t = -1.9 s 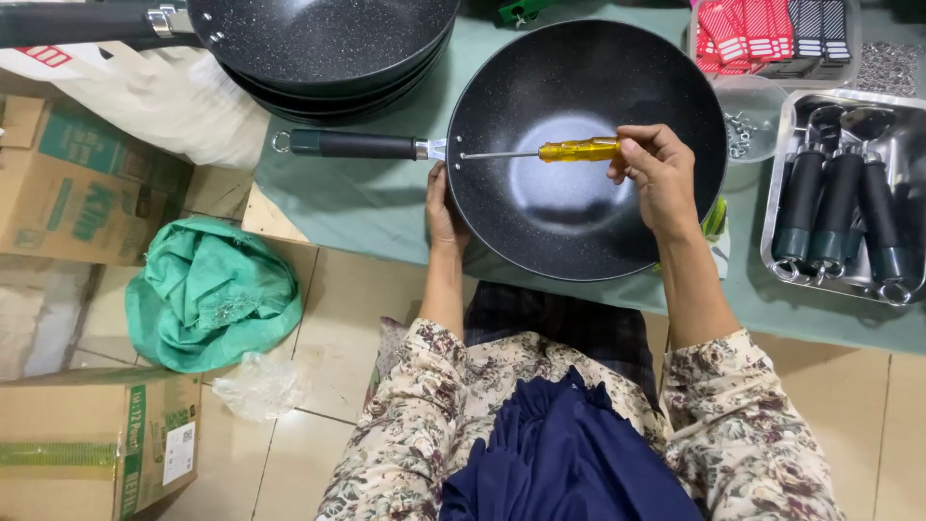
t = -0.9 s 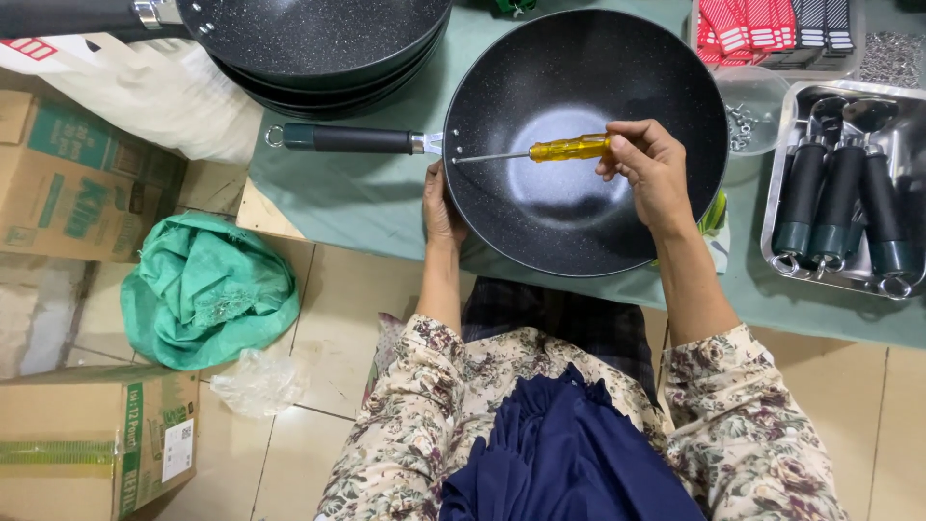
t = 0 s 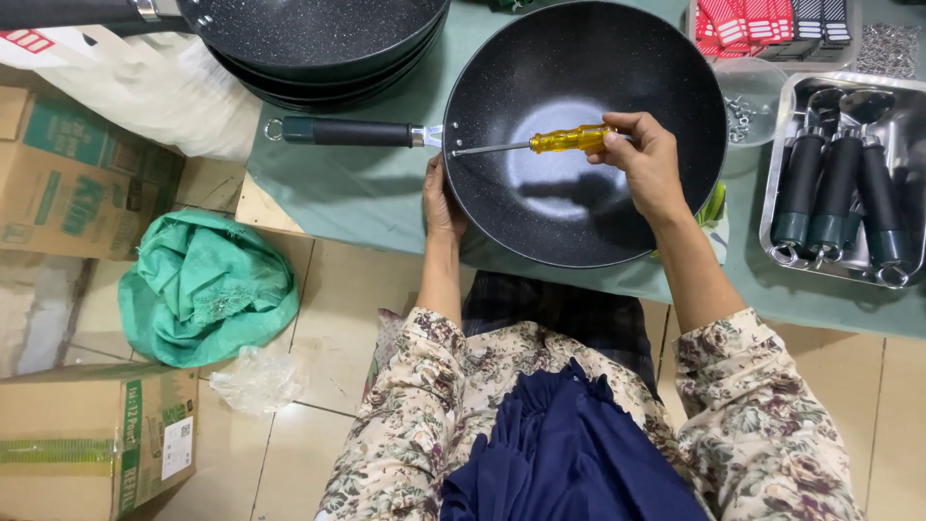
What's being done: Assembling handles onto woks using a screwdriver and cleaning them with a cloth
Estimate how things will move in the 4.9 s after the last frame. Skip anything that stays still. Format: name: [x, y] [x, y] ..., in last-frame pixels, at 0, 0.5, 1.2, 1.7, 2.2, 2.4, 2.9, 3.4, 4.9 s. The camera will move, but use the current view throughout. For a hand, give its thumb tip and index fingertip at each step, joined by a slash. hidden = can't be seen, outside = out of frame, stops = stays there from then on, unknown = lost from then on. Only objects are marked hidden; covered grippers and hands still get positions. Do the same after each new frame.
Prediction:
right hand: [607, 135]/[605, 117] [609, 130]/[603, 138] [606, 141]/[606, 123] [611, 131]/[608, 137] [608, 140]/[606, 118] [607, 142]/[606, 123] [606, 129]/[596, 131] stops

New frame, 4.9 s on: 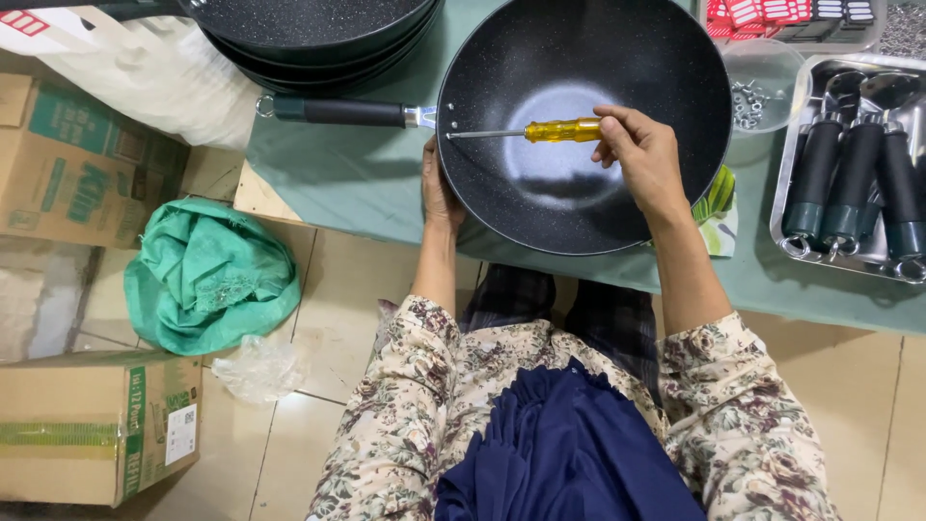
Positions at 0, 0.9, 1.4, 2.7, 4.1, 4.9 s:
yellow screwdriver: [543, 132] [543, 131] [544, 135] [545, 133] [551, 139] [811, 282]
left hand: [441, 141]/[445, 141] [438, 141]/[444, 141] [438, 142]/[444, 141] [437, 142]/[442, 140] [426, 166]/[421, 160] [774, 329]/[797, 290]
right hand: [605, 121]/[596, 110] [605, 122]/[595, 107] [603, 126]/[593, 116] [602, 136]/[598, 104] [608, 135]/[603, 114] [816, 339]/[842, 332]

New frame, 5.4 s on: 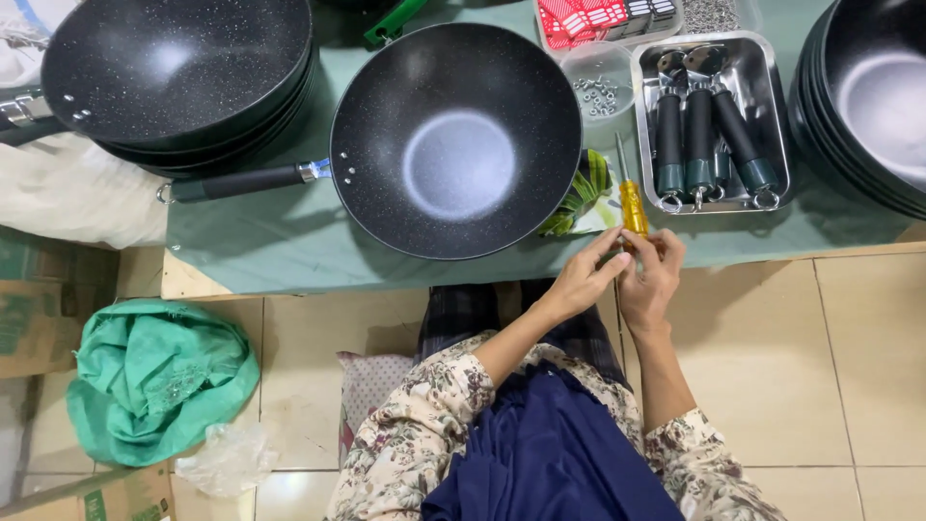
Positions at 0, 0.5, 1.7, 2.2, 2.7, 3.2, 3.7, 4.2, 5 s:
black wok with handle: [456, 142] [456, 142] [460, 151] [480, 158] [487, 165] [505, 179] [513, 171] [483, 175] [476, 181]
yellow screwdriver: [629, 195] [624, 167] [628, 178] stops
left hand: [626, 253]/[622, 225] [583, 271]/[588, 250] [511, 268]/[491, 255] [499, 288]/[484, 274] [486, 299]/[467, 279] [416, 279]/[409, 255] [494, 300]/[483, 288] [436, 293]/[431, 284] [387, 233]/[381, 225]
right hand: [628, 242]/[629, 230] [623, 216]/[623, 199] [552, 214]/[555, 192] [559, 256]/[575, 218] [560, 258]/[561, 256] [615, 207]/[611, 201] [586, 261]/[596, 242] [569, 251]/[576, 232] [559, 254]/[566, 239]

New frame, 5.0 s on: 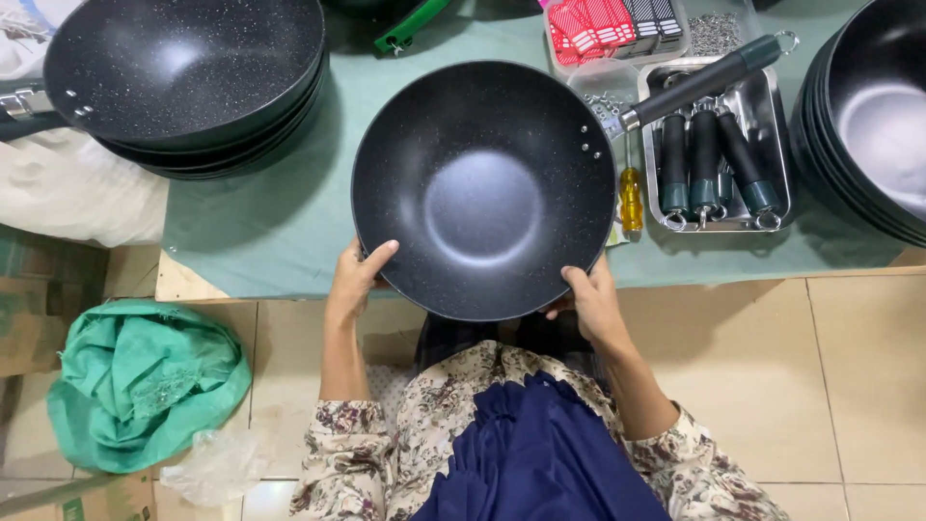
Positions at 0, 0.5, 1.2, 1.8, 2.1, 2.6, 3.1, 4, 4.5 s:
black wok with handle: [483, 191] [462, 137] [450, 113] stops
black and white striped tag: hidden hidden hidden hidden hidden hidden [650, 21] [651, 29] [623, 22]
left hand: [395, 240]/[387, 232] [389, 206]/[376, 202] [366, 186]/[337, 167] [581, 115]/[599, 105] [635, 62]/[644, 51] [643, 55]/[655, 41] [635, 68]/[650, 49] [663, 9]/[646, 17] [617, 7]/[626, 17]
right hand: [567, 267]/[573, 252] [502, 228]/[529, 205] [461, 232]/[505, 213] [702, 169]/[682, 157] [738, 39]/[723, 40] [672, 46]/[681, 27] [671, 28]/[676, 30] [660, 16]/[677, 5] outside

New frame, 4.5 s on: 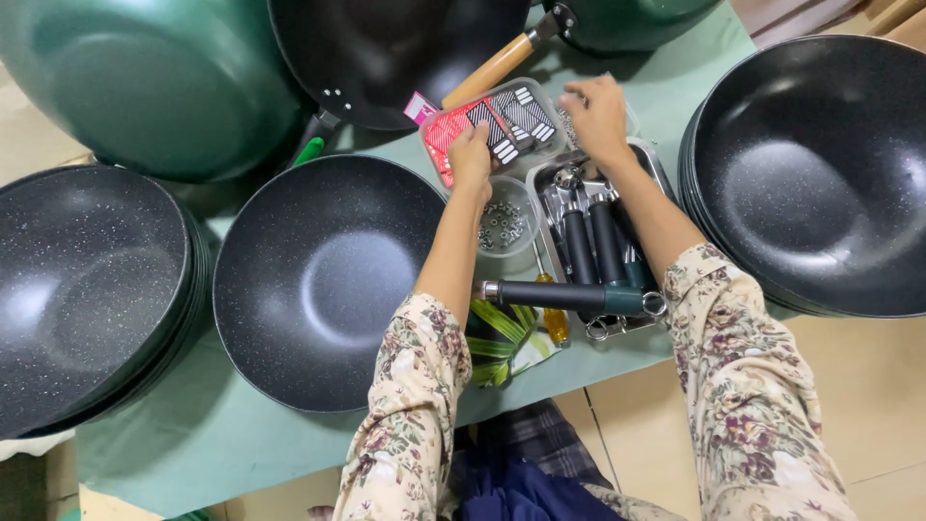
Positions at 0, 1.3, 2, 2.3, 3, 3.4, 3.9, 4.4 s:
black and white striped tag: [493, 135] [498, 354] [515, 515] outside outside outside outside [535, 488]
small metal tag chain: hidden [572, 345] [533, 495] outside outside outside outside [539, 486]
left hand: [482, 125]/[493, 133] [501, 347]/[502, 327] [510, 508]/[510, 468] [501, 520]/[514, 486] outside/[516, 495] outside outside/[490, 514] [534, 476]/[542, 470]
right hand: [562, 97]/[562, 87] [582, 338]/[586, 336] [541, 499]/[551, 470] outside outside outside/[534, 519] outside/[513, 498] [531, 497]/[535, 483]

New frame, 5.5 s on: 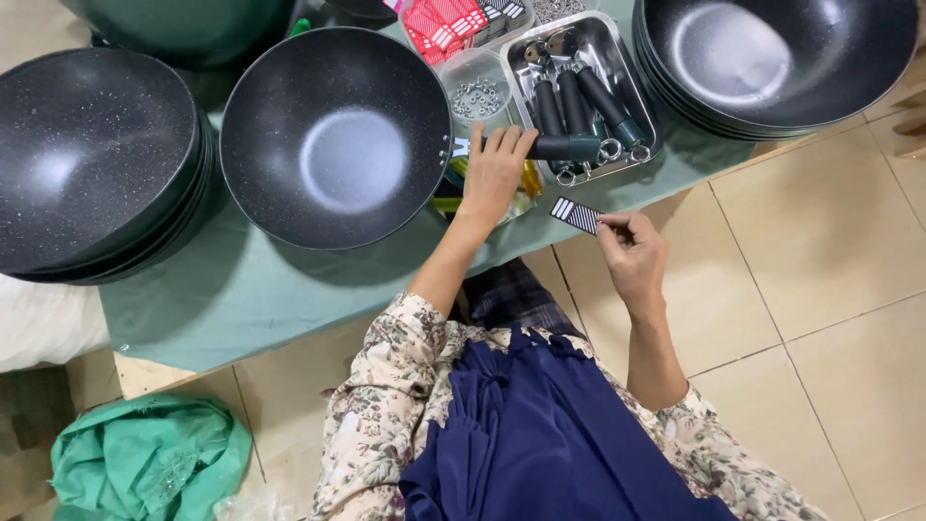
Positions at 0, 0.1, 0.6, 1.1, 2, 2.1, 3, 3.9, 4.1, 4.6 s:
black and white striped tag: [577, 216] [580, 226] [578, 255] [544, 274] [562, 257] [567, 256] [572, 249] [575, 257] stops
small metal tag chain: hidden hidden hidden hidden [571, 251] [576, 243] [578, 232] [585, 230] [576, 236] [580, 228]
left hand: [518, 152]/[532, 130] [516, 156]/[530, 137] [492, 170]/[511, 160] [502, 227]/[511, 211] [554, 250]/[555, 248] [555, 249]/[554, 245] [571, 262]/[569, 257] stops
right hand: [602, 229]/[600, 221] [604, 234]/[601, 225] [596, 252]/[588, 244] [561, 262]/[556, 257] [574, 258]/[572, 239] [580, 253]/[581, 235] [585, 220]/[608, 193] [587, 219]/[649, 189] [572, 232]/[628, 181] [585, 222]/[641, 183]

